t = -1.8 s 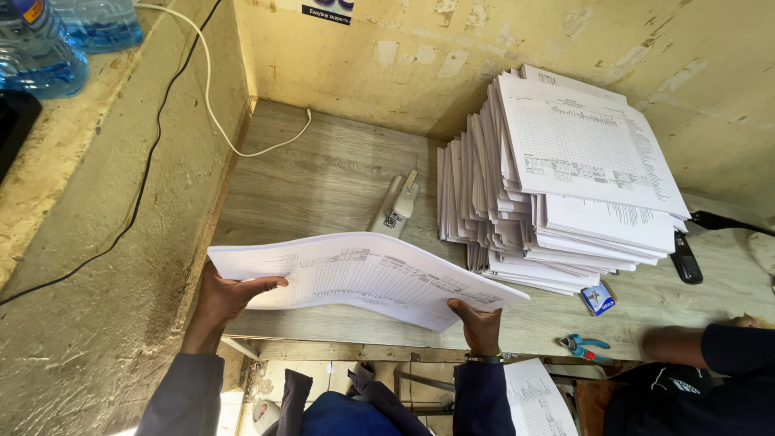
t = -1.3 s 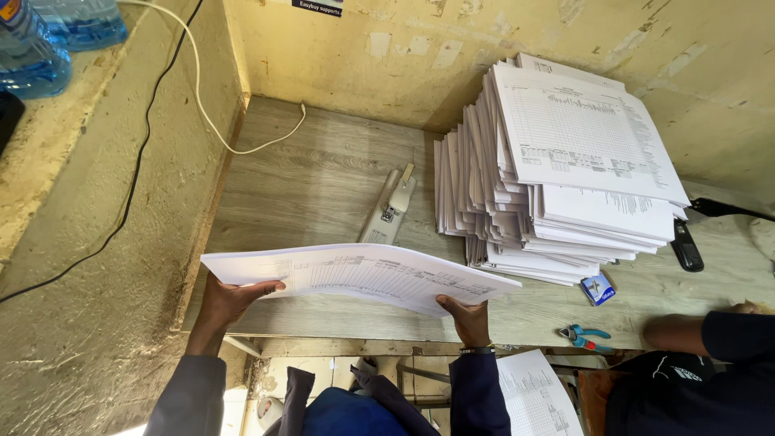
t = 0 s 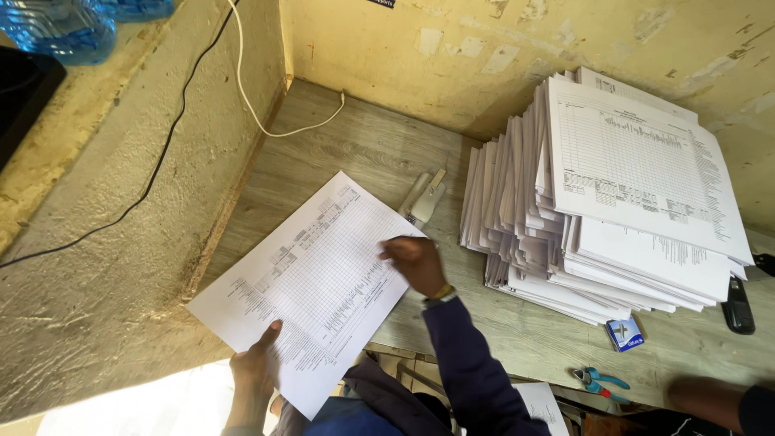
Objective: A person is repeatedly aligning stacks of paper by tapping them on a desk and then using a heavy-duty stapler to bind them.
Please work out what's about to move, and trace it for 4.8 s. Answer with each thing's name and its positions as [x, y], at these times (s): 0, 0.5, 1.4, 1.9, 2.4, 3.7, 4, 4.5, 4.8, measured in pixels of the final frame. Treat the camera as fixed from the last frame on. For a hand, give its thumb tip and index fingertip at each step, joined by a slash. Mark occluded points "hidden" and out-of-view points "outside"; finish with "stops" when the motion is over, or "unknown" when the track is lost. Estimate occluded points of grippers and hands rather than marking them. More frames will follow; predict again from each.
set of printed forms: [312, 288] [321, 277] [311, 274] [311, 283] [302, 289] [314, 280] stops
beige heavy-duty stapler: [421, 203] [427, 199] [413, 213] [413, 221] [422, 216] stops
left hand: [279, 321]/[258, 351] [279, 304]/[244, 344] [275, 305]/[253, 332] [271, 314]/[258, 330] [265, 319]/[224, 358] [273, 312]/[254, 333] [281, 307]/[266, 327] [273, 311]/[259, 330] [275, 301]/[255, 326]
right hand: [384, 256]/[380, 245] [402, 198]/[418, 214] [401, 187]/[416, 212] [401, 187]/[417, 210] [482, 194]/[469, 200] [454, 216]/[453, 211] [462, 204]/[457, 201] [440, 198]/[426, 194] [407, 199]/[415, 219]

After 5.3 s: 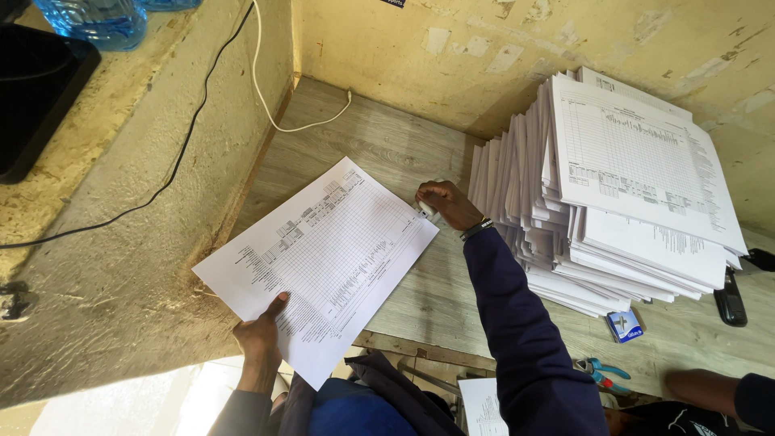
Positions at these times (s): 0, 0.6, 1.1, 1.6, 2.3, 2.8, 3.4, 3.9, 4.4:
set of printed forms: [321, 265] [320, 266] [324, 269] [324, 269] [320, 267] [323, 285] [339, 284] stops
beige heavy-duty stapler: [427, 208] [426, 206] [428, 209] [430, 194] [436, 196] [423, 214] [425, 211] [427, 210] [435, 194]
left hand: [285, 290]/[265, 320] [286, 293]/[258, 327] [290, 296]/[264, 328] [292, 304]/[275, 321] [287, 297]/[265, 328] [289, 317]/[271, 331] [308, 316]/[287, 337] [315, 315]/[290, 347] [314, 311]/[287, 339]
right hand: [417, 191]/[417, 208] [416, 193]/[424, 207] [413, 190]/[411, 204] [397, 210]/[393, 221] [434, 193]/[405, 208] [416, 188]/[412, 197] [415, 189]/[412, 197] [414, 191]/[412, 199] [400, 206]/[397, 218]

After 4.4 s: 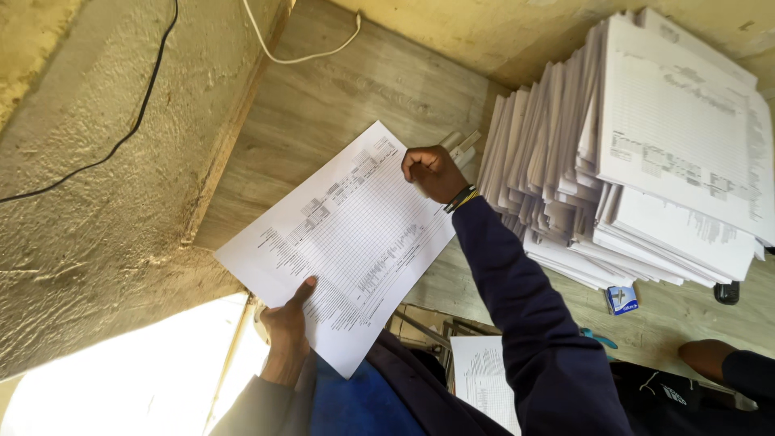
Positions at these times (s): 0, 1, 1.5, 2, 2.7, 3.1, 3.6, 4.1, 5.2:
set of printed forms: [344, 242] [356, 254] [352, 252] [346, 249] [342, 263] [344, 268] [341, 257] [328, 252] [337, 247]
beige heavy-duty stapler: [453, 155] [439, 174] [452, 150] [458, 162] [422, 159] [422, 158] [419, 157] [435, 147] [434, 149]
left hand: [312, 275]/[283, 299] [324, 289]/[306, 315] [324, 287]/[287, 314] [317, 283]/[278, 314] [303, 281]/[292, 294] [311, 273]/[302, 289] [290, 263]/[281, 275] [299, 237]/[288, 260] [293, 268]/[277, 284]
right hand: [413, 167]/[409, 181] [432, 156]/[426, 166] [413, 172]/[409, 184] [421, 137]/[413, 156] [401, 114]/[394, 124] [400, 115]/[394, 124] [400, 124]/[394, 134] [377, 134]/[374, 147] unknown

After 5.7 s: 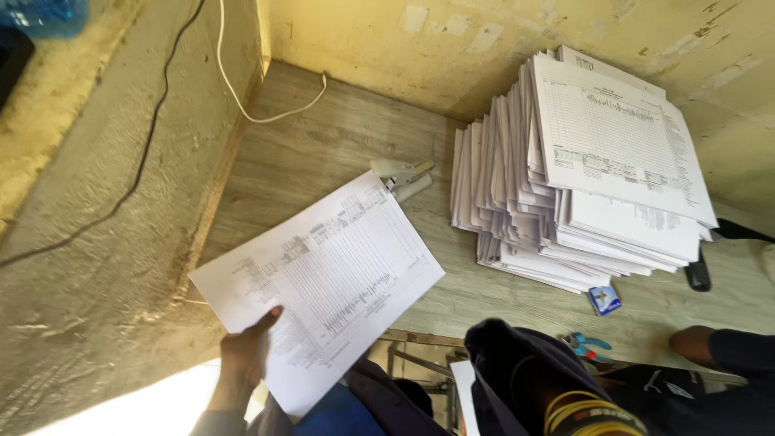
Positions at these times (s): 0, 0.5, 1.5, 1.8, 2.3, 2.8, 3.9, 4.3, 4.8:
set of printed forms: [320, 281] [317, 287] [303, 292] [309, 293] [324, 326] outside [529, 370] stops
beige heavy-duty stapler: [401, 180] [404, 177] [389, 185] [389, 185] [389, 185] [389, 185] [389, 185] [393, 201] [405, 200]
left hand: [280, 304]/[267, 321] [277, 306]/[267, 321] [261, 319]/[254, 328] [256, 322]/[250, 333] [251, 347]/[243, 351] [374, 347]/[386, 333] [363, 233]/[349, 205] [371, 241]/[354, 211] [377, 280]/[374, 255]

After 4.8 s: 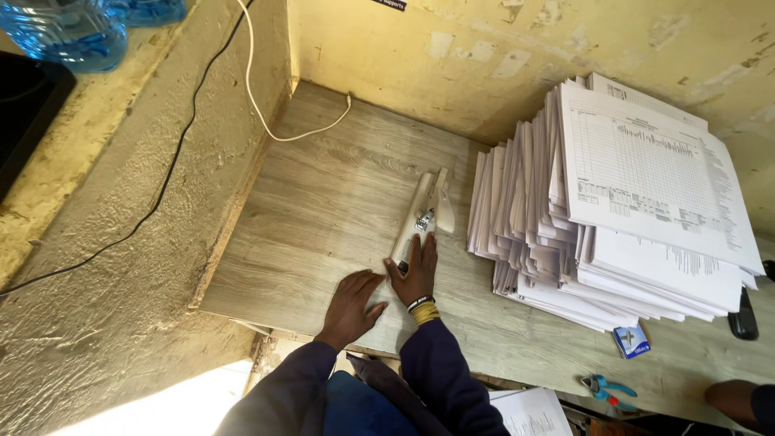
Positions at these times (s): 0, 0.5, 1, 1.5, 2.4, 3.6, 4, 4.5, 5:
set of printed forms: [656, 176] [656, 176] [656, 176] [656, 176] [656, 176] [656, 176] [652, 165] [671, 175] [395, 322]
beige heavy-duty stapler: [420, 222] [408, 191] [408, 193] [411, 191] [412, 193] [415, 180] stops
left hand: [387, 302]/[385, 276] [382, 297]/[382, 285] [389, 200]/[392, 199] [401, 187]/[405, 183] [403, 186]/[408, 184] [401, 249]/[398, 227] [389, 257]/[388, 246] [382, 261]/[382, 251] [313, 275]/[326, 276]
right hand: [383, 259]/[417, 233] [379, 231]/[405, 204] [418, 200]/[424, 203] [420, 197]/[426, 206] [421, 197]/[426, 213] [555, 223]/[600, 181] [573, 206]/[590, 180] [649, 208]/[644, 200] [349, 352]/[337, 334]

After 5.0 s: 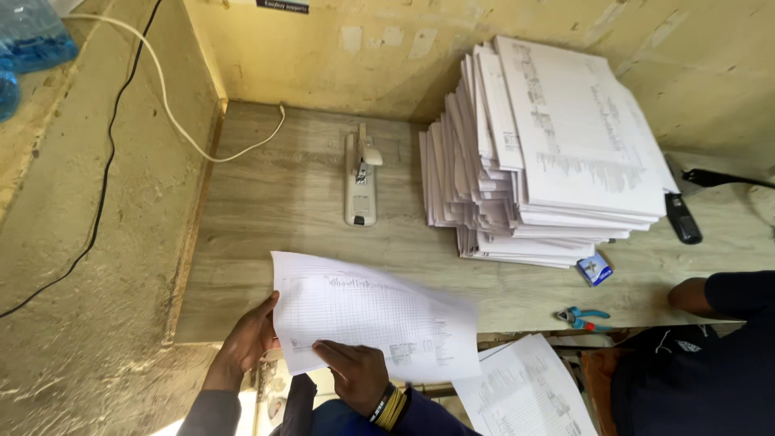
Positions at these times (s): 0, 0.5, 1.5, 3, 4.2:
set of printed forms: [373, 317] [347, 315] [359, 264] [356, 247] [368, 260]
left hand: [279, 293]/[295, 291] [271, 308]/[270, 294] [252, 284]/[244, 279] [267, 245]/[235, 238] [258, 261]/[256, 255]
right hand: [332, 358]/[315, 344] [406, 333]/[411, 325] [470, 288]/[476, 298] [471, 254]/[467, 249] [439, 278]/[442, 265]

